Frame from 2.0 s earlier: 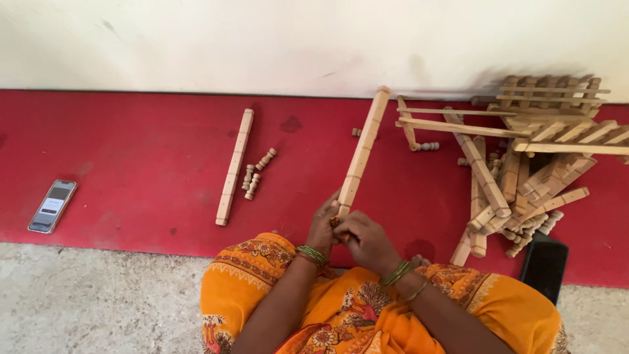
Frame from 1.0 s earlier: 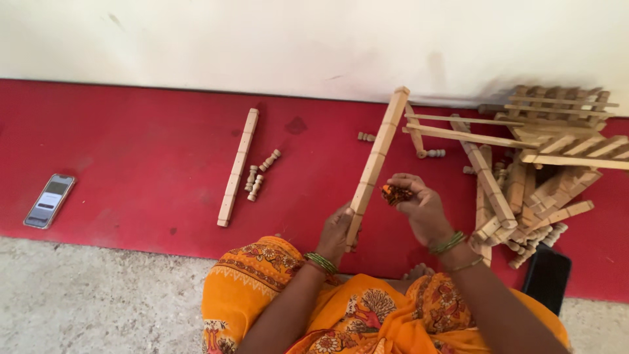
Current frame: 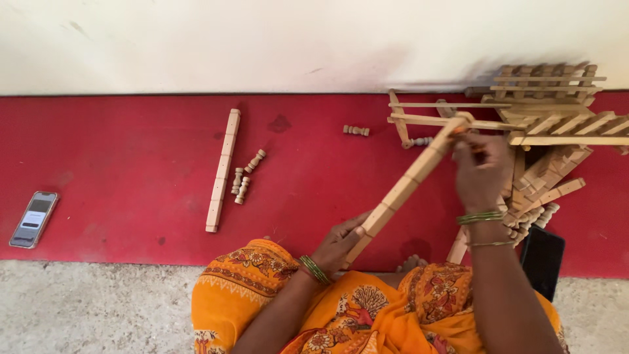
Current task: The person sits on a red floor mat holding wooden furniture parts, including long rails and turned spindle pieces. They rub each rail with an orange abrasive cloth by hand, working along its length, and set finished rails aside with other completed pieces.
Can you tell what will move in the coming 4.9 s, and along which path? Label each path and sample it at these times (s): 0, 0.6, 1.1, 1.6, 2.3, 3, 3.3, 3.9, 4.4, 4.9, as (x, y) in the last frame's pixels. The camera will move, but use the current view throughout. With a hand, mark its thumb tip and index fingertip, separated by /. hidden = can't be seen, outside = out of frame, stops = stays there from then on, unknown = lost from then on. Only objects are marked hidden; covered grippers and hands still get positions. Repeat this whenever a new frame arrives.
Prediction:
long grooved wooden rail: (406, 187) (374, 167) (376, 159) (400, 175) (346, 160) (377, 166) (354, 160) (409, 197) (344, 157) (359, 166)
small orange abrasive cloth: (462, 135) (348, 204) (346, 207) (426, 149) (417, 155) (371, 196) (337, 228) (477, 139) (334, 238) (345, 220)
left hand: (364, 230)/(373, 213) (343, 208)/(354, 199) (341, 203)/(355, 198) (368, 239)/(366, 204) (332, 201)/(355, 201) (346, 212)/(360, 225) (332, 208)/(350, 218) (362, 230)/(370, 245) (324, 205)/(346, 205) (334, 208)/(349, 220)
right hand: (462, 142)/(465, 141) (352, 209)/(351, 207) (351, 214)/(351, 211) (431, 152)/(435, 152) (426, 154)/(423, 146) (364, 195)/(362, 191) (341, 233)/(337, 225) (474, 139)/(472, 138) (332, 243)/(331, 236) (341, 228)/(340, 221)

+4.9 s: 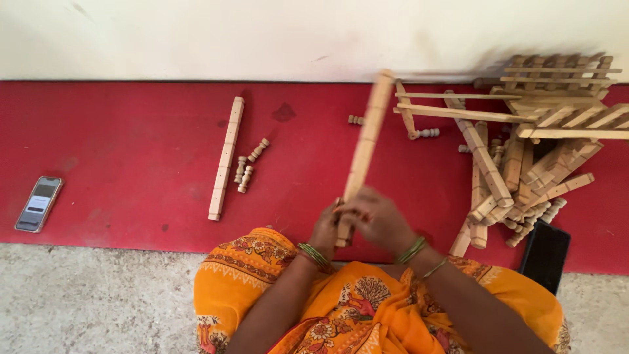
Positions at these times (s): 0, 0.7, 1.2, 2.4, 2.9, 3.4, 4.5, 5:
long grooved wooden rail: (363, 157) (412, 181) (348, 144) (383, 156) (373, 150) (422, 186) (357, 145) (438, 191)
small orange abrasive cloth: (348, 211) (470, 128) (342, 214) (376, 180) (352, 209) (488, 129) (339, 222) (538, 125)
left hand: (337, 199)/(352, 212) (363, 220)/(375, 230) (329, 191)/(346, 198) (347, 203)/(359, 216) (341, 198)/(355, 208) (368, 223)/(380, 229) (335, 196)/(348, 208) (376, 228)/(388, 229)
right hand: (344, 219)/(342, 212) (465, 132)/(466, 132) (344, 219)/(344, 216) (374, 182)/(372, 182) (353, 213)/(350, 209) (485, 124)/(481, 129) (344, 228)/(342, 224) (532, 129)/(532, 131)

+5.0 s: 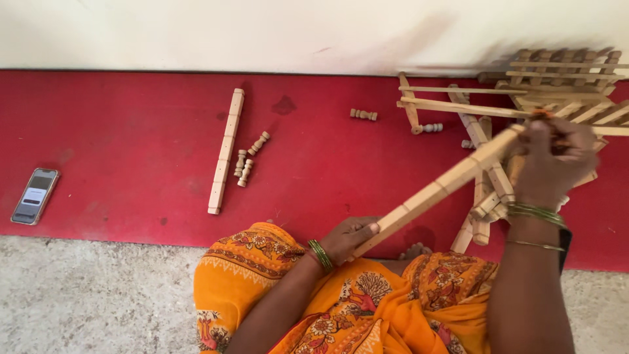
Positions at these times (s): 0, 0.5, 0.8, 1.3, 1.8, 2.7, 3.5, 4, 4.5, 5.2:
long grooved wooden rail: (440, 187) (347, 143) (365, 147) (438, 185) (366, 146) (388, 143) (372, 146) (384, 147) (383, 145) (394, 153)
small orange abrasive cloth: (544, 121) (343, 207) (350, 210) (524, 126) (337, 223) (413, 155) (395, 169) (384, 179) (369, 192) (393, 176)
left hand: (377, 223)/(389, 224) (331, 188)/(347, 196) (338, 191)/(353, 205) (374, 224)/(385, 225) (334, 192)/(354, 203) (356, 198)/(361, 184) (347, 193)/(355, 182) (351, 195)/(360, 185) (348, 196)/(358, 186) (351, 200)/(362, 189)
right hand: (538, 125)/(538, 126) (346, 212)/(344, 210) (349, 215)/(348, 213) (522, 120)/(513, 123) (337, 222)/(338, 217) (415, 154)/(414, 152) (386, 170)/(392, 163) (378, 181)/(378, 179) (366, 194)/(364, 190) (386, 175)/(389, 174)

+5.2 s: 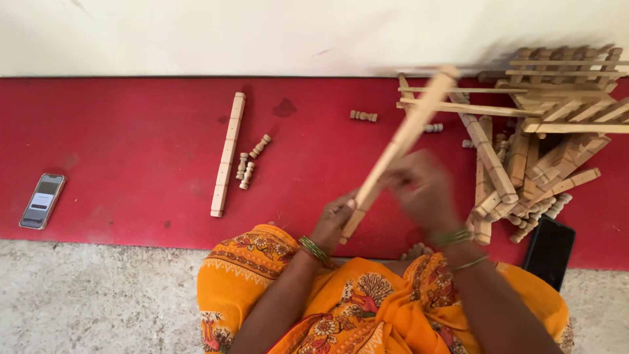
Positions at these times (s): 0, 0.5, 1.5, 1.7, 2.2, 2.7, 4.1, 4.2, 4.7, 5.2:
long grooved wooden rail: (395, 153) (404, 157) (385, 154) (383, 143) (376, 148) (369, 154) (327, 134) (350, 141) (367, 140) (331, 129)
small orange abrasive cloth: (393, 177) (424, 158) (355, 231) (359, 227) (359, 225) (376, 223) (342, 188) (364, 168) (370, 193) (325, 203)
left hand: (353, 201)/(363, 190) (359, 204)/(370, 195) (354, 190)/(367, 178) (356, 184)/(368, 172) (353, 186)/(364, 174) (351, 189)/(357, 180) (321, 177)/(323, 162) (335, 186)/(335, 167) (349, 179)/(352, 166) (315, 172)/(327, 165)
right hand: (387, 175)/(390, 175) (422, 150)/(421, 152) (359, 231)/(350, 224) (363, 228)/(353, 220) (363, 223)/(353, 217) (372, 225)/(367, 218) (344, 187)/(339, 181) (363, 167)/(362, 163) (369, 190)/(368, 188) (327, 200)/(322, 196)

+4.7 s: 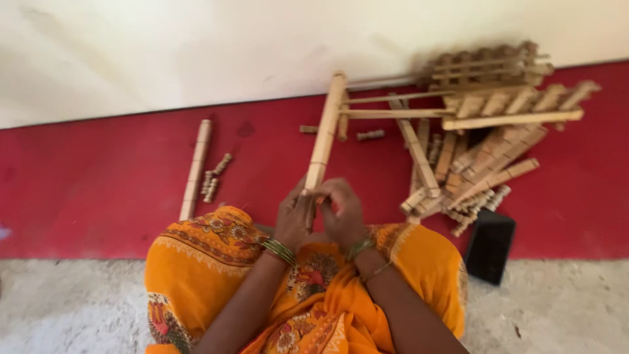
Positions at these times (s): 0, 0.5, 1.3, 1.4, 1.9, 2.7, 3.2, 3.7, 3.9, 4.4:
long grooved wooden rail: (321, 150) (280, 143) (326, 153) (326, 151) (324, 154) (295, 146) (345, 164) (291, 149) (316, 153) (301, 151)
small orange abrasive cloth: (319, 199) (278, 210) (327, 152) (322, 170) (314, 184) (288, 215) (356, 151) (286, 218) (303, 192) (296, 206)
left hand: (307, 188)/(312, 176) (269, 183)/(282, 176) (304, 188)/(317, 178) (304, 186)/(317, 177) (304, 191)/(316, 181) (282, 186)/(294, 174) (325, 215)/(329, 206) (285, 186)/(296, 195) (301, 191)/(312, 200) (289, 186)/(304, 193)
right hand: (319, 196)/(316, 193) (279, 207)/(275, 204) (324, 153)/(320, 146) (319, 169)/(313, 166) (314, 183)/(308, 180) (292, 208)/(286, 207) (353, 155)/(353, 148) (289, 216)/(285, 211) (302, 188)/(301, 187) (297, 201)/(291, 201)

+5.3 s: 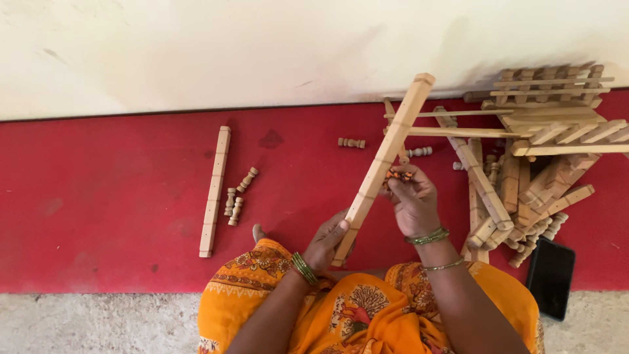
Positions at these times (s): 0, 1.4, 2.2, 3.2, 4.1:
long grooved wooden rail: (379, 169) (341, 204) (320, 206) (342, 222) (326, 210)
small orange abrasive cloth: (398, 176) (354, 208) (355, 201) (356, 207) (348, 210)
left hand: (346, 219)/(360, 207) (331, 208)/(344, 203) (307, 195)/(330, 192) (335, 211)/(352, 214) (318, 197)/(333, 204)
right hand: (392, 181)/(392, 176) (351, 205)/(346, 206) (352, 207)/(351, 205) (354, 203)/(351, 203) (346, 217)/(345, 214)

